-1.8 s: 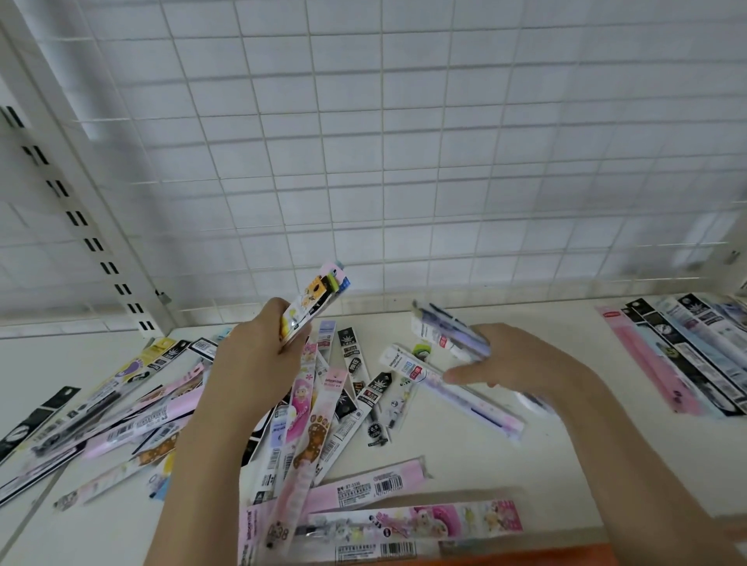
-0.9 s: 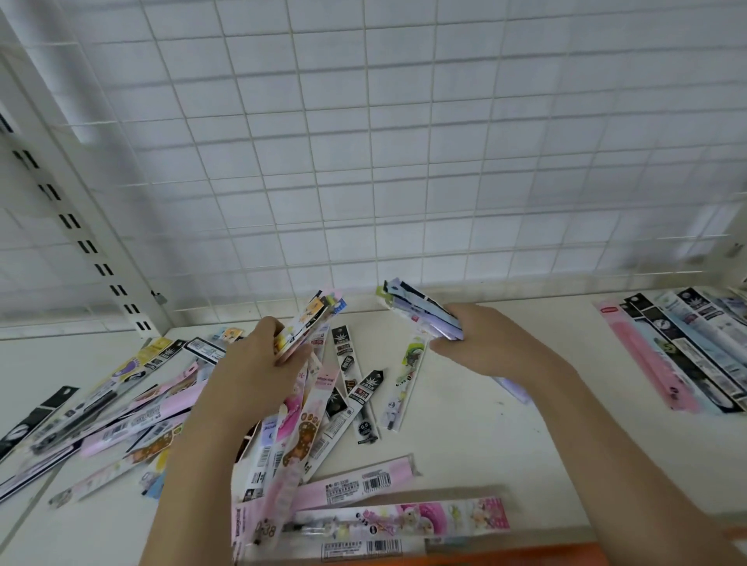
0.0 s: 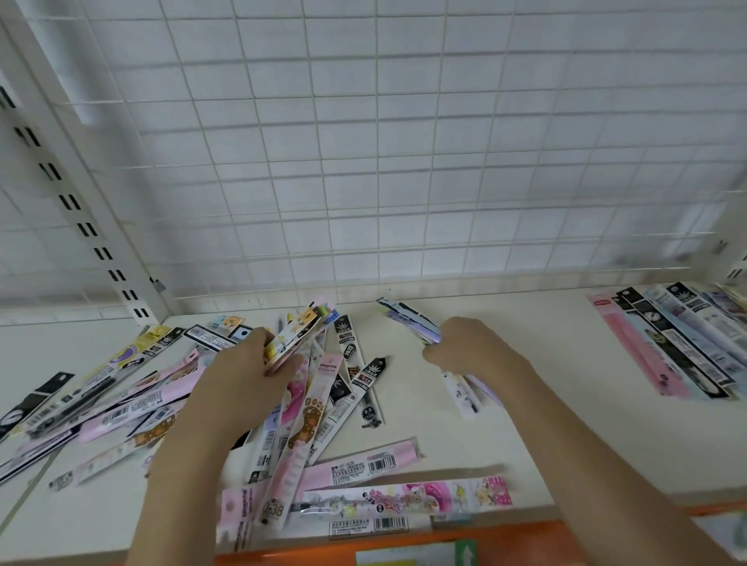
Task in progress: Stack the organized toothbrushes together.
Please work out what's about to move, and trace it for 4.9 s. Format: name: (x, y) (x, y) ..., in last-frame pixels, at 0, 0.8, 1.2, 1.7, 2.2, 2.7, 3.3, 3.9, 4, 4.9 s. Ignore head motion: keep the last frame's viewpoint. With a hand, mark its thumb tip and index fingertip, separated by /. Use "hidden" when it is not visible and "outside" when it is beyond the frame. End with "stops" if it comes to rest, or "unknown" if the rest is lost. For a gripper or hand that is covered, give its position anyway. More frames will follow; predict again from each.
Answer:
bundle of colorful toothbrush packs: (286, 343) (256, 297) (341, 269) (449, 297) (613, 319) (654, 330) (617, 345) (603, 338) stops
bundle of white and lilac toothbrush packs: (432, 338) (451, 306) (537, 264) (497, 293) (625, 308) (626, 314) (615, 325) (641, 328) stops
left hand: (298, 341)/(277, 357) (266, 300)/(266, 313) (380, 268)/(360, 271) (474, 323)/(467, 323) (639, 336)/(635, 338) (665, 318)/(668, 335) (627, 348)/(595, 350) (448, 351)/(429, 340) (378, 362)/(366, 357) (204, 406)/(209, 408)
right hand: (437, 352)/(450, 355) (431, 317)/(456, 312) (506, 261)/(522, 265) (519, 324)/(520, 310) (692, 326)/(686, 303) (699, 327)/(700, 306) (676, 322)/(663, 310) (531, 337)/(521, 338) (498, 350)/(490, 351) (366, 400)/(371, 396)

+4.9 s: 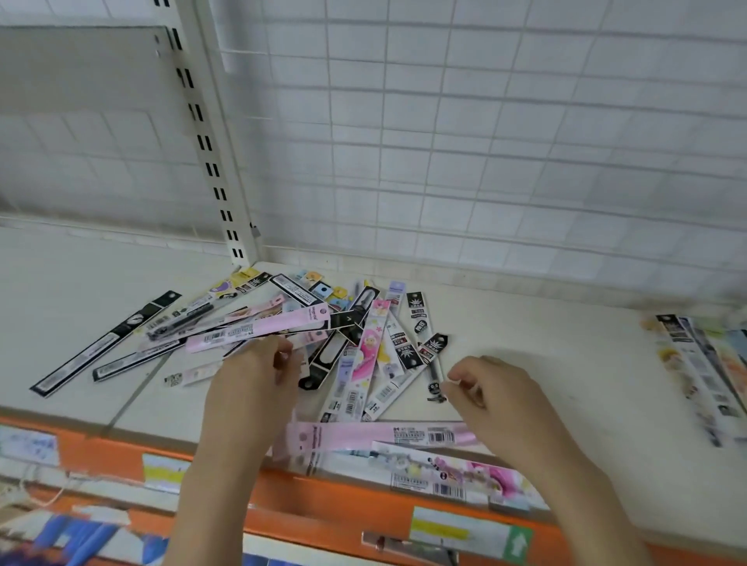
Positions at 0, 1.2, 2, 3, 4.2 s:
plain pink pack: (379, 435) (430, 436) (484, 403) (514, 381) (534, 371)
pink and white cartoon pack: (449, 470) (449, 470) (449, 470) (434, 482) (384, 395)
pale blue barcode pack: (432, 487) (432, 487) (432, 487) (432, 487) (410, 480)
left hand: (294, 346)/(296, 349) (279, 449)/(267, 432) (298, 439)/(287, 425) (415, 419)/(380, 446) (372, 413)/(407, 429)
right hand: (440, 376)/(443, 373) (467, 413)/(470, 425) (490, 403)/(483, 403) (526, 405)/(508, 373) (528, 382)/(556, 406)

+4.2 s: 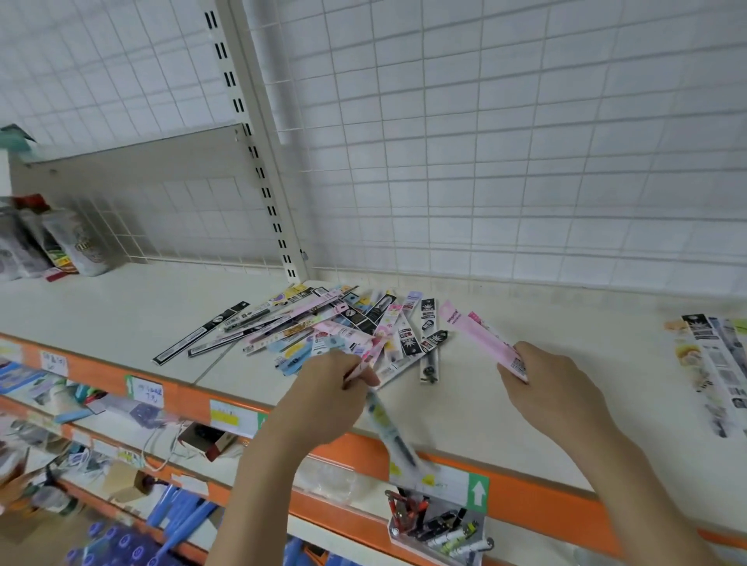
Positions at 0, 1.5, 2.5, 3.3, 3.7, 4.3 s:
plain pink pack: (484, 338) (338, 277) (317, 272) (375, 287) (374, 285) (307, 281)
pale blue barcode pack: (391, 434) (251, 269) (216, 265) (244, 278) (292, 281) hidden
left hand: (355, 370)/(380, 383) (264, 280)/(257, 280) (212, 278)/(219, 286) (247, 276)/(245, 303) (298, 295)/(284, 302) (224, 277)/(214, 296)
right hand: (507, 364)/(526, 381) (344, 295)/(351, 295) (312, 286)/(323, 293) (380, 304)/(380, 318) (376, 301)/(383, 317) (307, 293)/(320, 305)

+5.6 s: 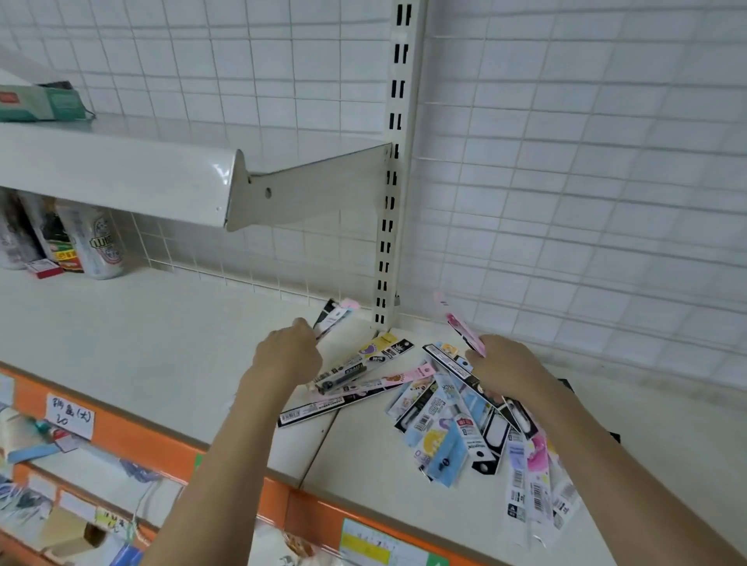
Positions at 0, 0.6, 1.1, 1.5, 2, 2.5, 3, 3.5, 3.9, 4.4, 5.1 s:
plain pink pack: (465, 331) (474, 340) (491, 349) (513, 373) (495, 363) (458, 357) (573, 312) outside outside outside outside
bundle of pink, blue and black packs: (327, 323) (374, 346) (357, 353) (360, 375) (370, 343) (366, 351) (408, 334) (597, 365) (728, 410) outside outside
left hand: (299, 345)/(301, 340) (372, 357)/(353, 360) (374, 370)/(339, 379) (351, 380)/(338, 380) (349, 362)/(365, 344) (347, 378)/(348, 384) (394, 360)/(392, 368) (575, 393)/(583, 417) (709, 440)/(730, 460) outside outside
right hand: (468, 349)/(473, 359) (478, 365)/(489, 373) (500, 365)/(511, 376) (527, 394)/(530, 400) (499, 381)/(514, 395) (468, 392)/(480, 390) (545, 338)/(569, 352) outside outside outside outside

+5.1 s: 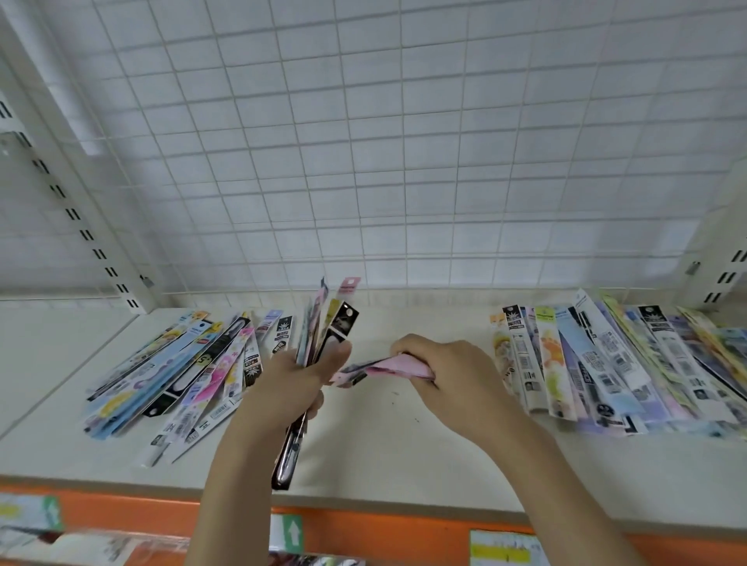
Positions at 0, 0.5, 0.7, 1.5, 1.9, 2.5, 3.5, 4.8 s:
plain pink pack: (394, 368) (431, 337) (450, 309) (425, 314) (427, 304) (456, 284) (440, 311) (586, 332)
bundle of pink, blue and black packs: (309, 362) (316, 356) (312, 356) (274, 364) (251, 357) (283, 325) (294, 350) (503, 351)
left hand: (354, 338)/(342, 368) (340, 367)/(329, 384) (334, 364)/(323, 384) (295, 364)/(297, 375) (280, 335)/(284, 368) (323, 318)/(320, 338) (344, 352)/(324, 363) (518, 346)/(510, 353)
right hand: (404, 365)/(391, 361) (420, 339)/(411, 362) (429, 324)/(432, 341) (403, 334)/(436, 356) (403, 316)/(405, 341) (412, 285)/(420, 284) (413, 327)/(430, 357) (567, 348)/(595, 351)

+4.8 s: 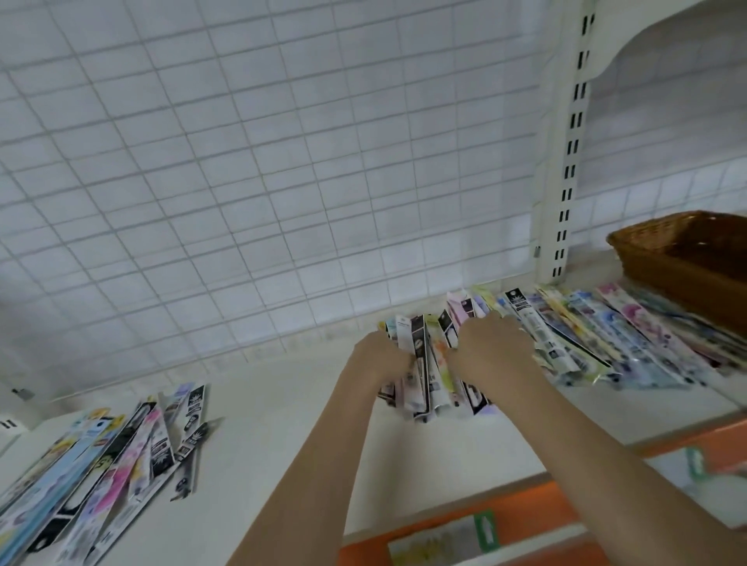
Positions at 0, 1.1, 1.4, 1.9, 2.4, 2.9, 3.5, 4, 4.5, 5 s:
bundle of pink, blue and black packs: (403, 362) (368, 355) stops
light blue pack with red logo: (53, 496) (53, 496) outside (15, 502) outside outside outside outside outside outside
bright pink patterned pack: (117, 473) (117, 473) (117, 473) (125, 473) (44, 454) (54, 449) (101, 421) (126, 418) (141, 405) (133, 364)
black pack with yellow 5: (93, 476) (93, 476) (93, 476) (93, 476) (93, 476) (93, 476) (93, 476) (127, 481) (121, 463) (91, 370)
left hand: (410, 354)/(400, 363) (18, 509)/(32, 511) outside (11, 520)/outside outside outside outside outside outside outside
right hand: (449, 344)/(473, 341) (172, 436)/(182, 443) (117, 435)/(153, 423) (121, 447)/(118, 465) (38, 424)/(37, 437) (59, 421)/(45, 440) (75, 439)/(102, 447) (123, 440)/(132, 440) (132, 437)/(140, 441) (119, 374)/(96, 390)

